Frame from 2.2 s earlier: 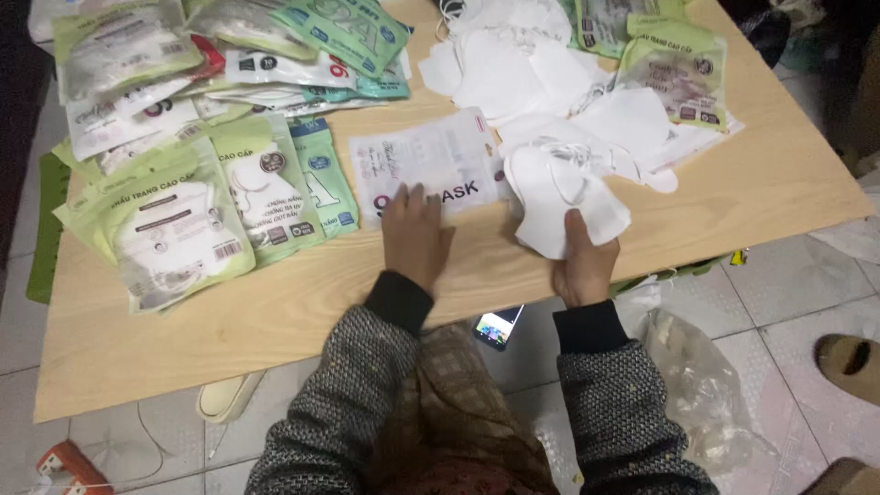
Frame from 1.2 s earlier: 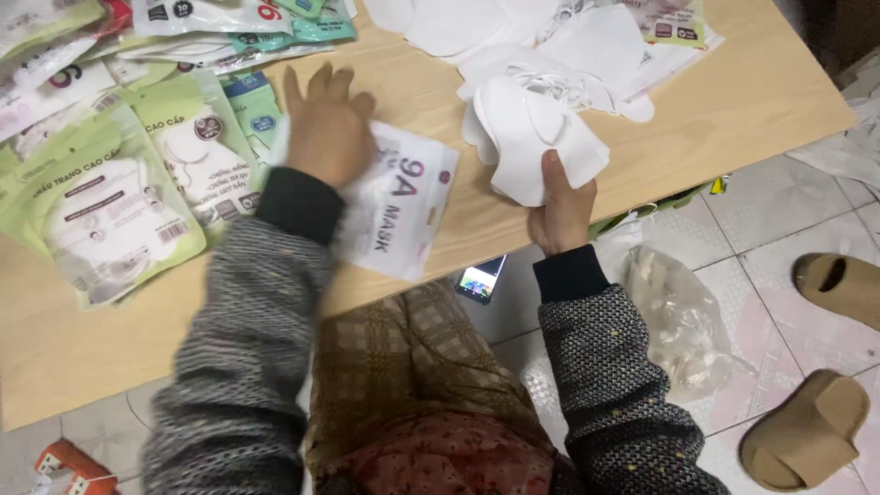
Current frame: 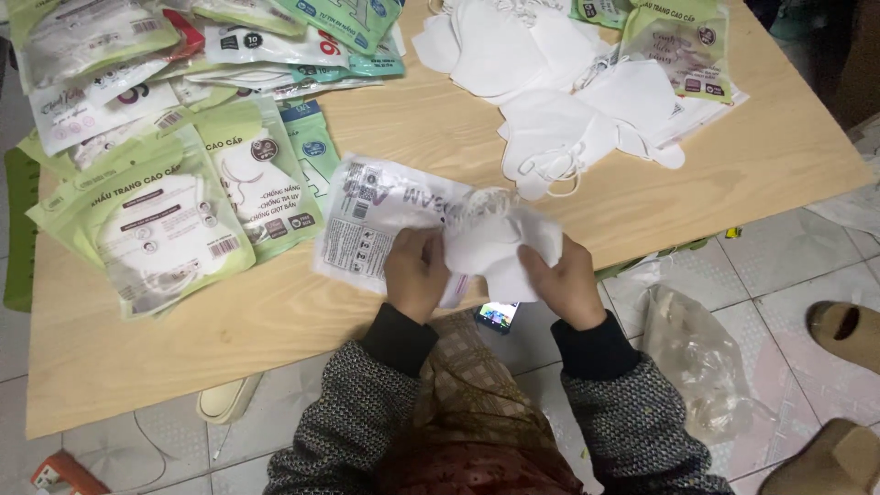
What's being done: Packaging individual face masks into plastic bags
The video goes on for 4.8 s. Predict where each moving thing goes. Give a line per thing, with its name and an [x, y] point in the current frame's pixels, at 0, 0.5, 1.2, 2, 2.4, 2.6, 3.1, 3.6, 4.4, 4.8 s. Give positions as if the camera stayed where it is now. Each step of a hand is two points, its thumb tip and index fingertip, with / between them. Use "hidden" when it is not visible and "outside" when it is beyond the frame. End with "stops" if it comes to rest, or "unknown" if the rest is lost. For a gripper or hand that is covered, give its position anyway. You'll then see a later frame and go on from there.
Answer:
white 9A MASK plastic bag: [392, 228] [392, 201] [427, 209] [442, 259] [331, 236] [169, 186] [160, 180] stops
stack of white face masks: [500, 245] [502, 250] [461, 226] [438, 263] [327, 237] [162, 191] [153, 184] stops
stack of white face masks: [547, 135] [547, 135] [547, 135] [547, 135] [547, 135] [547, 135] [539, 124] [459, 139] [445, 183] [444, 191]
left hand: [439, 240]/[437, 247] [448, 245]/[445, 236] [487, 264]/[489, 241] [386, 253]/[376, 271] [263, 248]/[255, 235] [102, 222]/[108, 224] [400, 144]/[389, 125] [410, 125]/[423, 140] [408, 160]/[415, 150] [408, 161]/[416, 158]
right hand: [523, 253]/[530, 241] [512, 254]/[517, 243] [475, 246]/[475, 244] [460, 235]/[454, 229] [483, 210]/[475, 203] [522, 206]/[520, 198] [496, 170]/[521, 142] [452, 167]/[453, 159] [477, 150]/[477, 135] [474, 157]/[473, 145]

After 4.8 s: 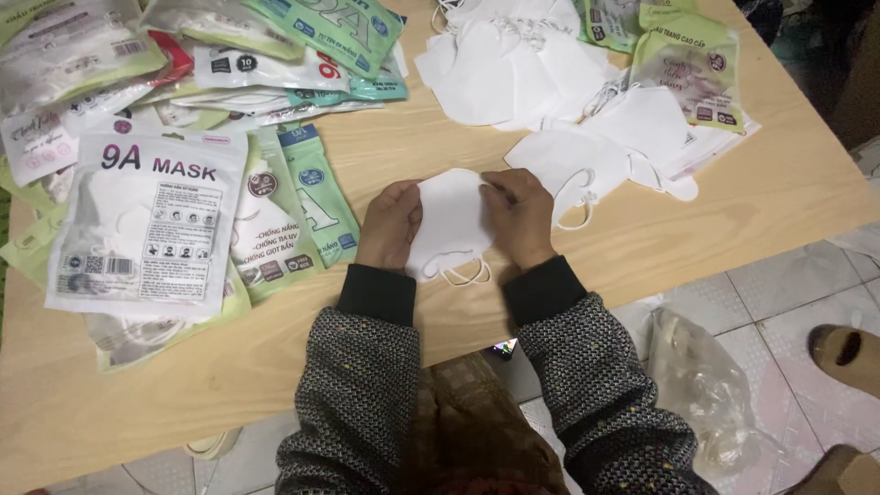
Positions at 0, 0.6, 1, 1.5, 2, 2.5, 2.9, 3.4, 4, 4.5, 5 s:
stack of white face masks: [451, 220] [447, 220] [448, 218] [458, 200] [444, 209] [440, 208] [443, 205] [439, 206] [434, 201] [414, 182] [445, 204]
white folded face mask: [571, 165] [571, 165] [571, 165] [571, 165] [571, 165] [559, 153] [443, 197] hidden hidden hidden hidden
bunch of white face masks: [506, 77] [506, 77] [506, 77] [506, 77] [506, 77] [506, 77] [506, 77] [508, 71] [549, 118] [527, 189] [535, 186]
left hand: [414, 189]/[422, 185] [417, 187]/[420, 184] [414, 186]/[417, 184] [400, 184]/[406, 185] [405, 190]/[409, 171] [409, 184]/[414, 172] [408, 181]/[411, 170] [396, 186]/[400, 166] [388, 180]/[400, 164] [364, 172]/[368, 152] [411, 188]/[418, 167]
right hand: [484, 188]/[484, 177] [472, 203]/[476, 190] [479, 195]/[488, 181] [522, 165]/[520, 159] [504, 171]/[504, 164] [527, 183]/[526, 173] [444, 214]/[438, 203] [519, 131]/[489, 80] [587, 67]/[585, 43] [554, 176]/[570, 150] [578, 147]/[585, 136]

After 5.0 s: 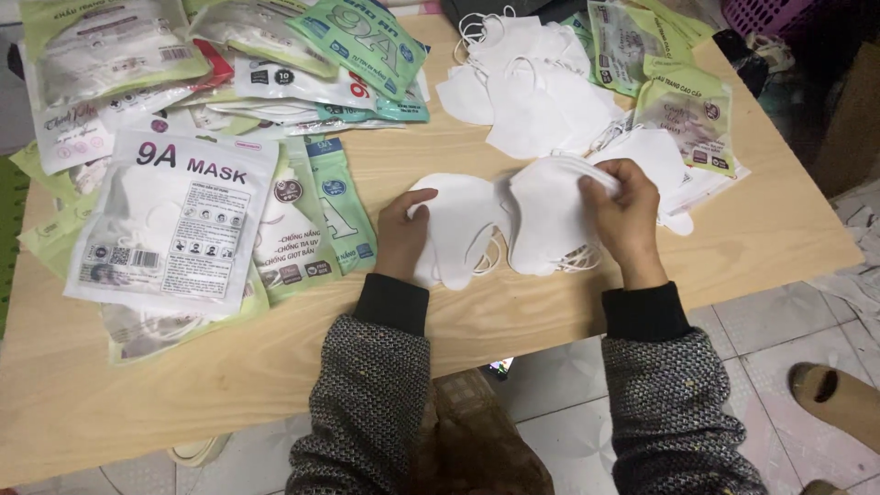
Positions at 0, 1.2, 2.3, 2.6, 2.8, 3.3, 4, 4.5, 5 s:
stack of white face masks: [457, 227] [454, 227] [456, 229] [446, 228] [439, 220] [441, 223] [460, 226] [447, 226] [443, 228]
bunch of white face masks: [553, 217] [536, 205] [536, 205] [536, 205] [532, 219] [535, 218] [565, 209] [538, 216] [529, 230]
left hand: [425, 209]/[434, 190] [416, 188]/[422, 190] [403, 171]/[417, 192] [418, 201]/[409, 171] [403, 197]/[409, 181] [406, 200]/[414, 185] [430, 188]/[422, 185] [420, 201]/[420, 182] [416, 186]/[419, 191]
right hand: [587, 183]/[594, 174] [499, 209]/[505, 200] [508, 201]/[516, 197] [543, 197]/[545, 191] [559, 209]/[594, 180] [563, 209]/[589, 186] [496, 195]/[506, 179] [568, 205]/[599, 176] [563, 177]/[568, 177]

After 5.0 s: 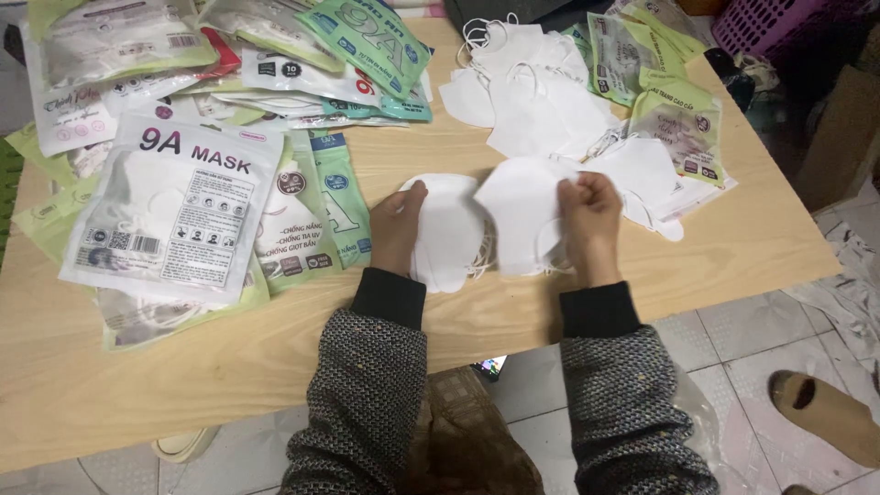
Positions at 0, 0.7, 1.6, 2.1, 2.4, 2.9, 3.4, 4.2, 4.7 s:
stack of white face masks: [445, 230] [453, 227] [457, 232] [456, 231] [454, 232] [456, 235] [456, 233] [459, 216] [473, 191]
bunch of white face masks: [529, 234] [536, 222] [535, 222] [544, 217] [536, 239] [530, 223] [560, 181] hidden hidden
left hand: [420, 187]/[422, 192] [423, 203]/[425, 189] [429, 202]/[423, 197] [426, 206]/[429, 190] [428, 184]/[430, 194] [428, 203]/[423, 193] [426, 200]/[427, 189] [423, 197]/[408, 179] [414, 187]/[432, 188]
right hand: [563, 184]/[569, 183] [559, 214]/[584, 193] [559, 199]/[585, 178] [581, 200]/[589, 204] [577, 174]/[583, 185] [543, 207]/[572, 187] [601, 172]/[603, 175] [491, 205]/[533, 148] [481, 222]/[497, 196]

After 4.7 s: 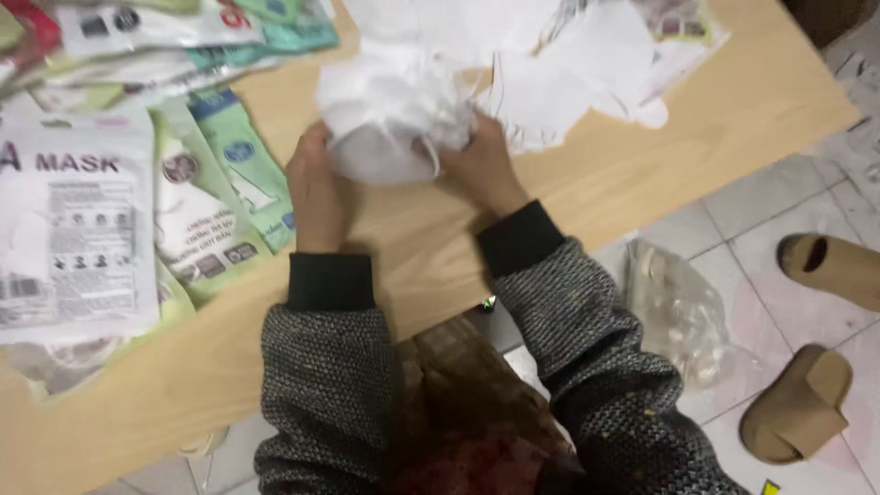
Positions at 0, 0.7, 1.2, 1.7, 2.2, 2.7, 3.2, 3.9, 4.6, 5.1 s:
stack of white face masks: [392, 117] [421, 129] [429, 139] [411, 118] [396, 157] stops
left hand: [308, 131]/[340, 124] [444, 182]/[404, 127] [436, 175]/[421, 136] [435, 160]/[409, 148] [375, 129]/[351, 123] [361, 122]/[364, 119] [364, 125]/[379, 124] [370, 125]/[383, 123] [367, 128]/[381, 130] [366, 130]/[379, 129]
right hand: [415, 152]/[428, 115] [428, 184]/[440, 130] [437, 172]/[455, 128] [441, 160]/[462, 105] [458, 156]/[453, 112] [457, 160]/[449, 131] [465, 150]/[451, 145] [453, 156]/[448, 142] [445, 171]/[445, 139] [461, 152]/[450, 145]

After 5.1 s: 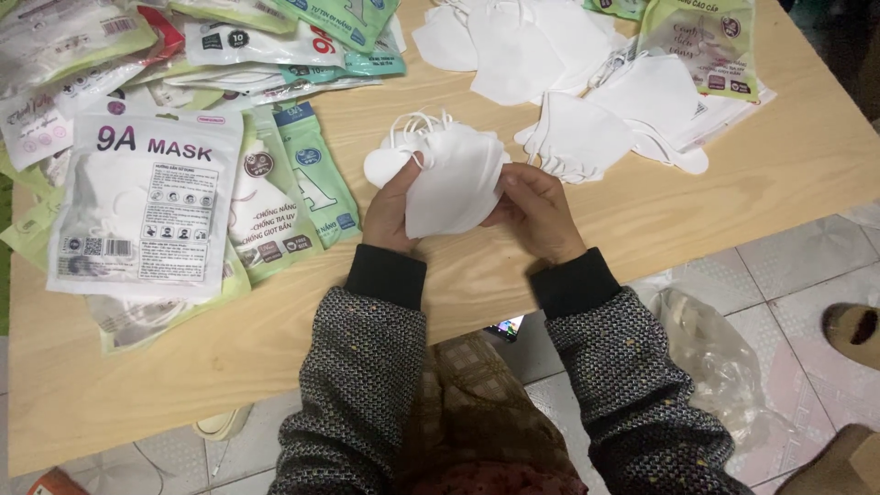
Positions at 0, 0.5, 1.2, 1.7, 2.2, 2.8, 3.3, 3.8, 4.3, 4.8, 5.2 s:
stack of white face masks: [441, 173] [441, 174] [443, 175] [445, 177] [445, 177] [443, 178] [416, 160] [413, 160] [415, 161] stops
white folded face mask: hidden hidden [519, 61] [519, 61] [519, 61] [519, 61] [519, 61] [515, 54] [513, 49] [494, 50] [413, 151]
left hand: [422, 152]/[433, 154] [424, 148]/[438, 151] [424, 154]/[432, 154] [424, 155]/[426, 154] [427, 149]/[429, 150] [430, 150]/[422, 149] [438, 167]/[399, 158] [428, 167]/[388, 155] [430, 166]/[389, 151] [429, 160]/[392, 146] [429, 159]/[398, 145]
right hand: [503, 179]/[494, 172] [491, 188]/[492, 163] [495, 186]/[494, 171] [490, 189]/[504, 142] [511, 175]/[496, 161] [517, 166]/[500, 153] [507, 157]/[503, 144] [514, 104]/[519, 98] [521, 104]/[523, 94] [526, 83]/[519, 71] [464, 209]/[447, 192]

